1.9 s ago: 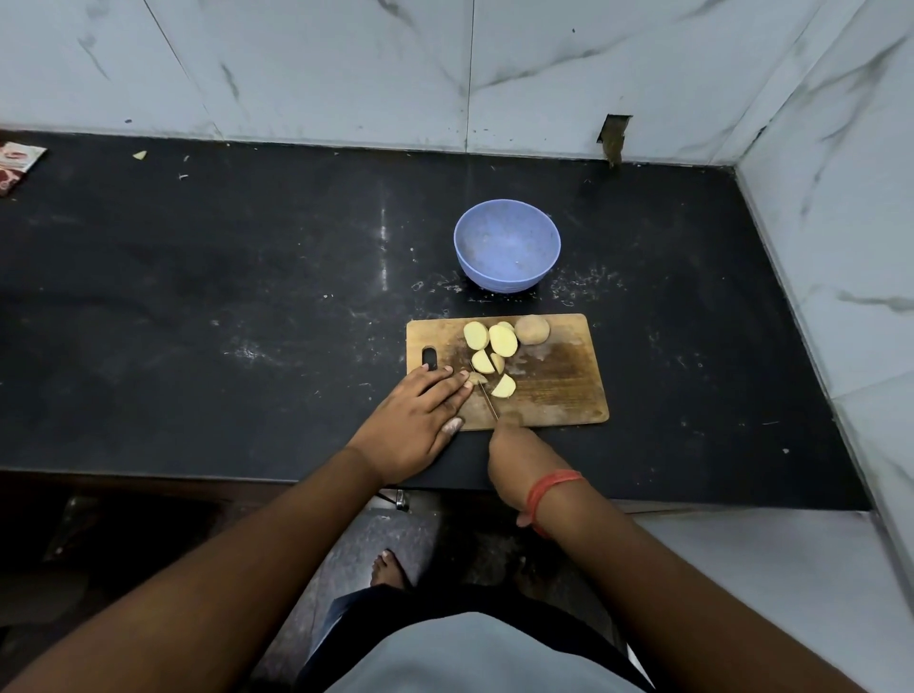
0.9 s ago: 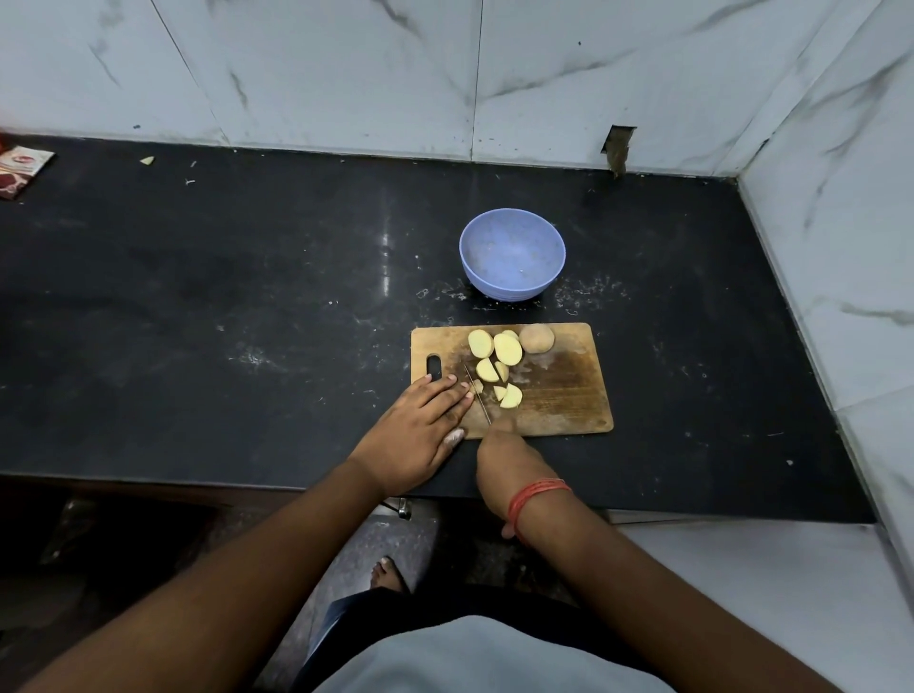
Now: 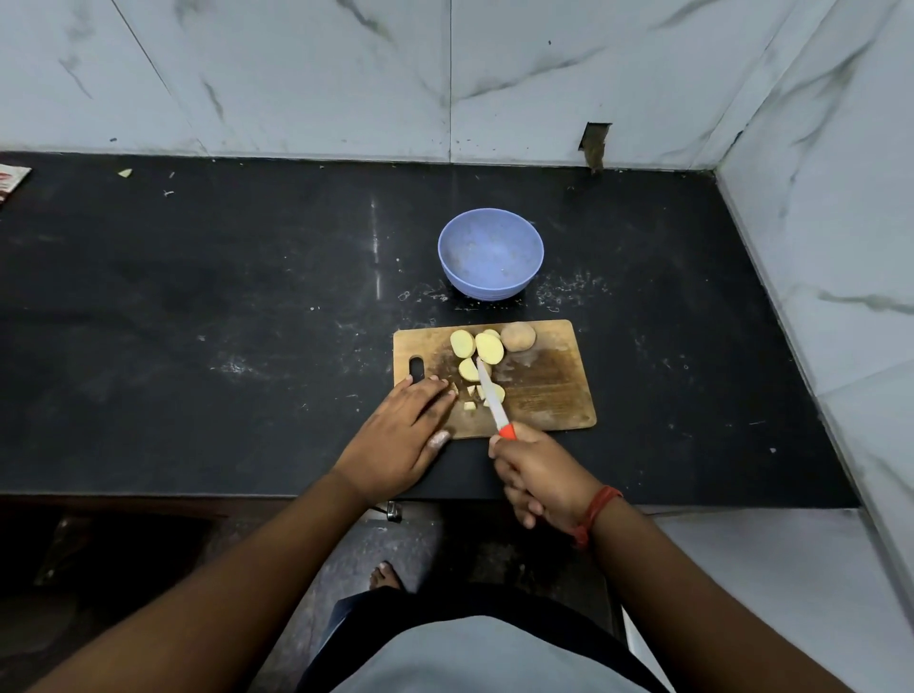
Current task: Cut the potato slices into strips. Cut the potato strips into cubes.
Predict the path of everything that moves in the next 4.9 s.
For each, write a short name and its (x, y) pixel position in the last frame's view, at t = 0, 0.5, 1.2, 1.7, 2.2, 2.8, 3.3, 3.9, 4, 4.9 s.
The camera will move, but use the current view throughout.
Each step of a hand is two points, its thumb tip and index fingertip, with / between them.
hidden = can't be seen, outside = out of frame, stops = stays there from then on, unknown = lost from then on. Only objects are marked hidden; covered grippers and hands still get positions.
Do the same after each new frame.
orange-handled knife: (497, 409) (543, 380) (553, 382) (553, 382) (562, 401) (549, 409) (544, 404) (548, 410) (548, 414) (563, 361)
half potato slice: (497, 393) (492, 393) (524, 386) (532, 393) (533, 388) stops
left hand: (446, 428)/(450, 388) (487, 441)/(487, 402) (517, 433)/(511, 392) (527, 446)/(526, 400) (527, 446)/(529, 394) (526, 443)/(531, 395) (522, 437)/(531, 396) (525, 439)/(528, 395) (525, 438)/(528, 394) (535, 444)/(530, 394)
right hand: (493, 439)/(492, 452) (530, 404)/(527, 421) (554, 400)/(548, 405) (548, 401)/(537, 387) (559, 422)/(557, 431) (544, 449)/(537, 437) (535, 441)/(541, 426) (541, 443)/(549, 441) (545, 454)/(546, 461) (564, 382)/(567, 377)

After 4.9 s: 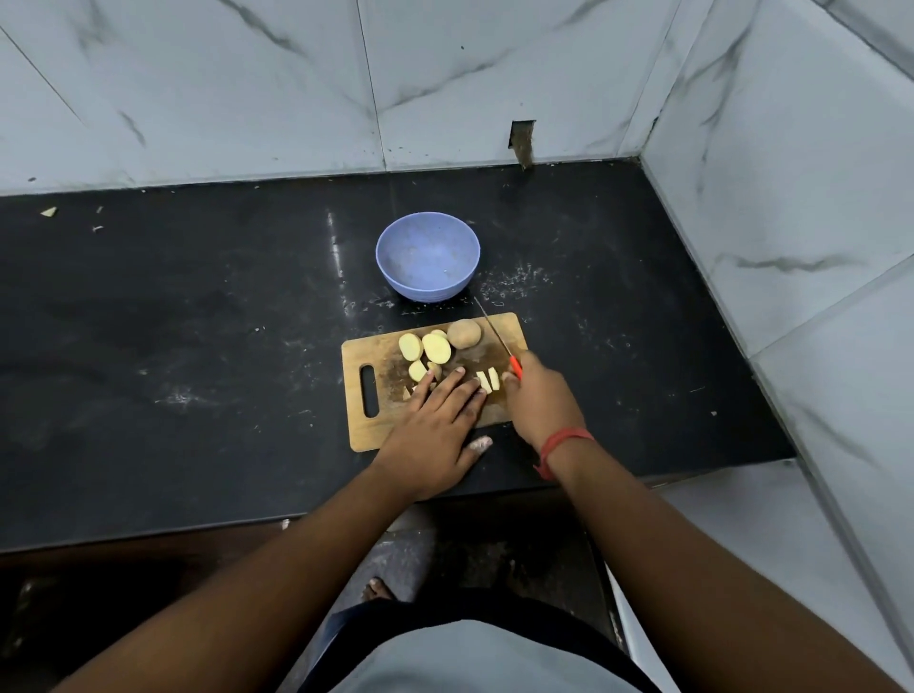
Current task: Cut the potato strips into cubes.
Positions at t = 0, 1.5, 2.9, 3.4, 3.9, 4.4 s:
orange-handled knife: (507, 351) (472, 356) (512, 339) (496, 394) stops
left hand: (488, 436)/(481, 388) (483, 424)/(476, 383) (478, 422)/(475, 381) stops
right hand: (509, 371)/(513, 367) (499, 377)/(482, 366) (508, 361)/(508, 357) (503, 428)/(505, 425) (498, 438)/(500, 421) (499, 443)/(502, 418)

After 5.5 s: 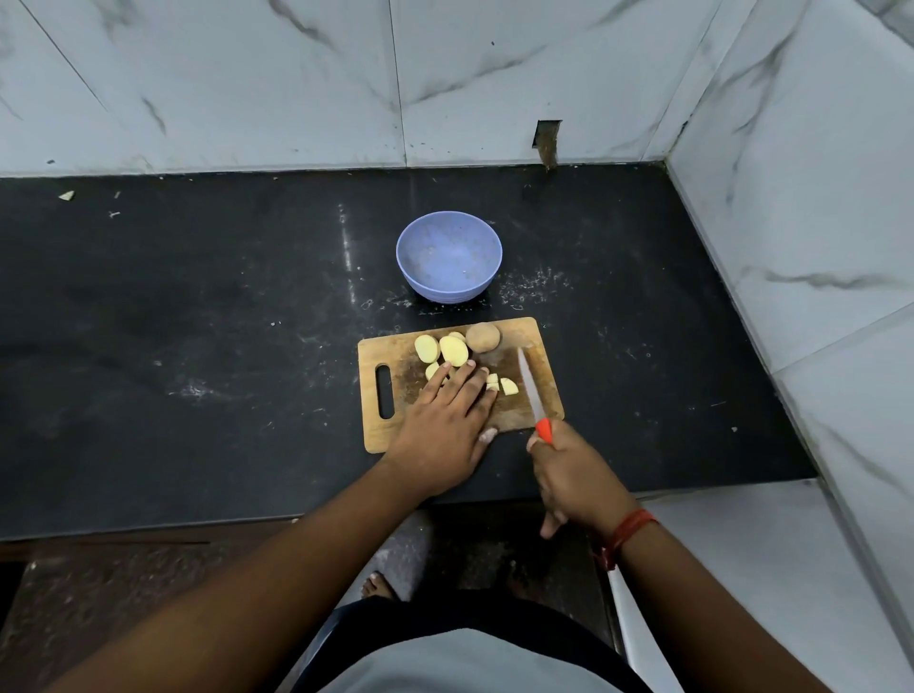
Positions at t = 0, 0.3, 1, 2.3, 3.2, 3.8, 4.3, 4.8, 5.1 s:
orange-handled knife: (537, 406) (558, 371) (531, 351) (550, 368) (530, 351) (515, 397) (514, 401) (513, 403) (538, 431)
half potato slice: (431, 370) (431, 370) (431, 370) (496, 377) stops
left hand: (494, 426)/(490, 384) (519, 432)/(515, 389) (449, 402)/(445, 379) (501, 424)/(489, 384) (499, 427)/(493, 380) (496, 422)/(493, 379) stops
right hand: (528, 436)/(526, 445) (547, 401)/(542, 411) (522, 378)/(514, 386) (542, 390)/(533, 399) (524, 379)/(516, 373) (524, 435)/(521, 429) (516, 447)/(514, 437) (524, 450)/(525, 426) (547, 469)/(550, 466)

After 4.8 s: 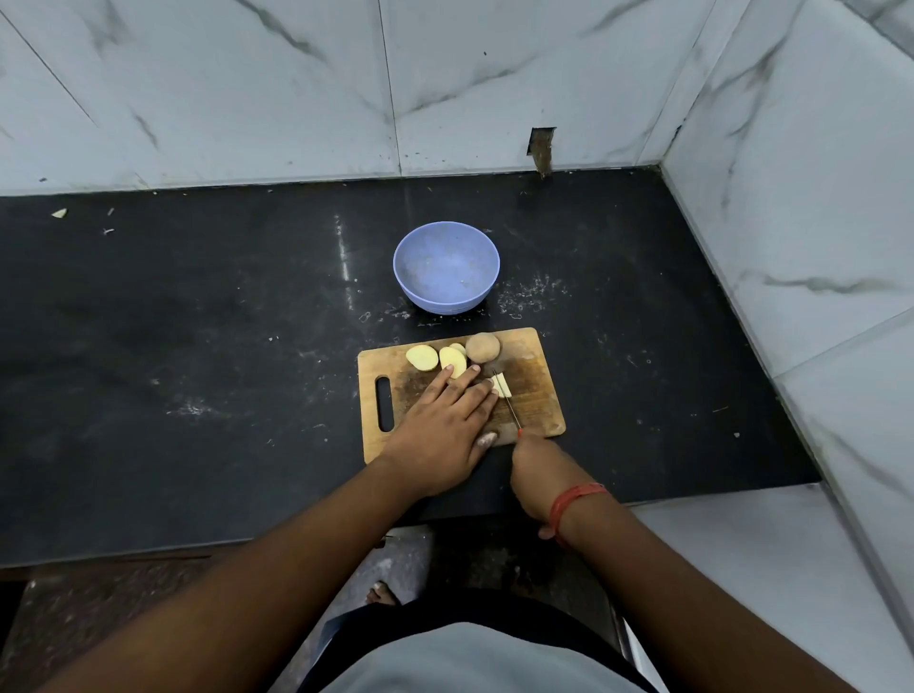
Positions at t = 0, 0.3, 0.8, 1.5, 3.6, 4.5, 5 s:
orange-handled knife: (514, 414) (540, 442) (525, 373) (499, 362) (517, 423) (510, 416) (509, 415)
right hand: (526, 462)/(527, 437) (550, 481)/(553, 477) (527, 412)/(534, 396) (514, 395)/(504, 386) (526, 491)/(541, 447) (519, 471)/(523, 446) (520, 466)/(521, 437)

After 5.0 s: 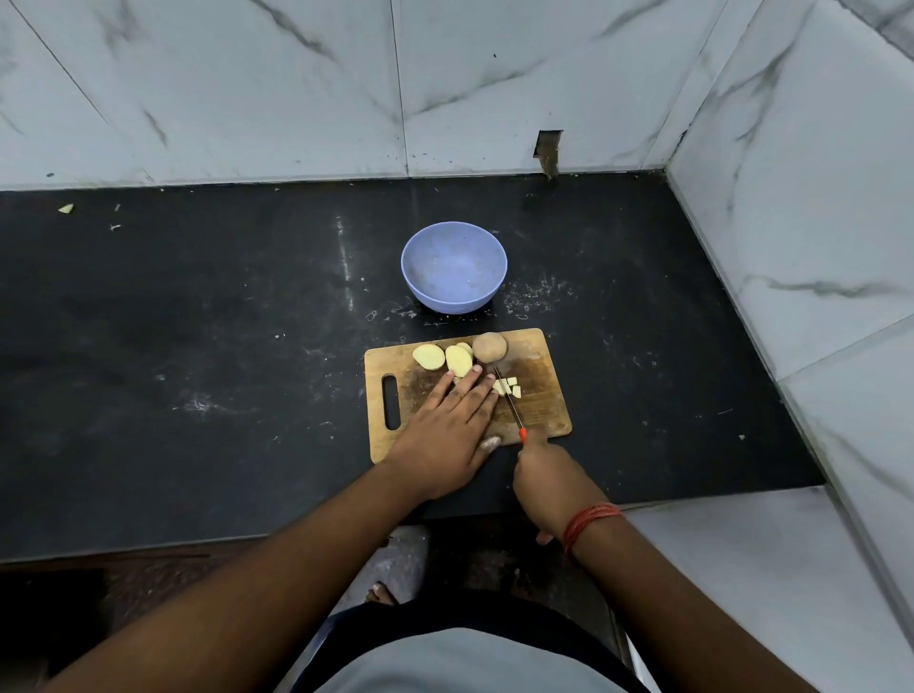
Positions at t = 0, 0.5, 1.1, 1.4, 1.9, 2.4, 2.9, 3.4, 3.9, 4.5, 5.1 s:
orange-handled knife: (516, 414) (514, 411) (517, 425) (530, 434) (548, 410) (577, 382) (579, 364) (547, 347) (512, 342) (476, 333) (548, 332)
round potato slice: (458, 360) (458, 360) (458, 360) (458, 360) (458, 360) (458, 360) (458, 360) (451, 355) (452, 355) (451, 353) (525, 356)
left hand: (497, 435)/(492, 384) (492, 431)/(493, 387) (494, 429)/(493, 386) (497, 430)/(493, 386) (518, 428)/(512, 385) (535, 428)/(533, 385) (503, 401)/(497, 368) (478, 381)/(467, 361) (462, 388)/(460, 359) (457, 379)/(456, 357) (523, 397)/(526, 358)
right hand: (527, 465)/(528, 437) (524, 467)/(528, 435) (531, 489)/(539, 452) (533, 468)/(530, 479) (546, 430)/(540, 447) (574, 394)/(565, 421) (573, 378)/(561, 405) (535, 371)/(525, 385) (508, 364)/(499, 375) (473, 356)/(461, 359) (535, 360)/(526, 351)

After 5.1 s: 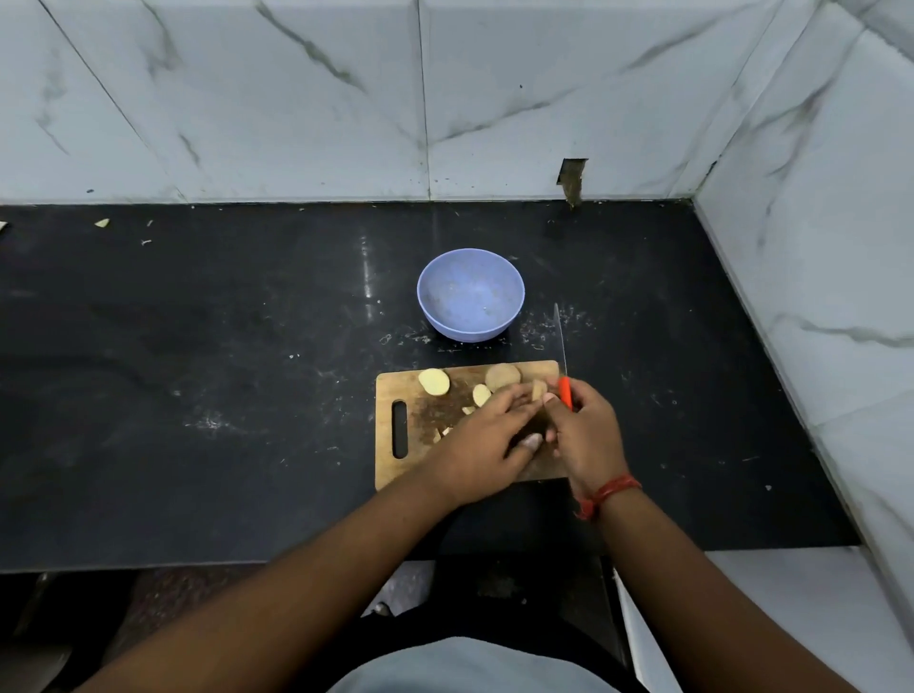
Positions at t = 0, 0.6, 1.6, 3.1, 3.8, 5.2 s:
orange-handled knife: (564, 367) (545, 380) (554, 369) (570, 386) (583, 407) (563, 453)
round potato slice: (538, 391) (542, 408) (543, 399) (560, 426) (547, 426) (548, 423)
left hand: (535, 435)/(540, 393) (526, 450)/(527, 405) (542, 480)/(544, 431) (542, 473)/(536, 421) (546, 490)/(539, 433) (541, 472)/(541, 428)
right hand: (549, 396)/(540, 386) (548, 408)/(542, 389) (535, 402)/(553, 402) (559, 410)/(565, 420) (583, 434)/(582, 438) (564, 505)/(571, 483)

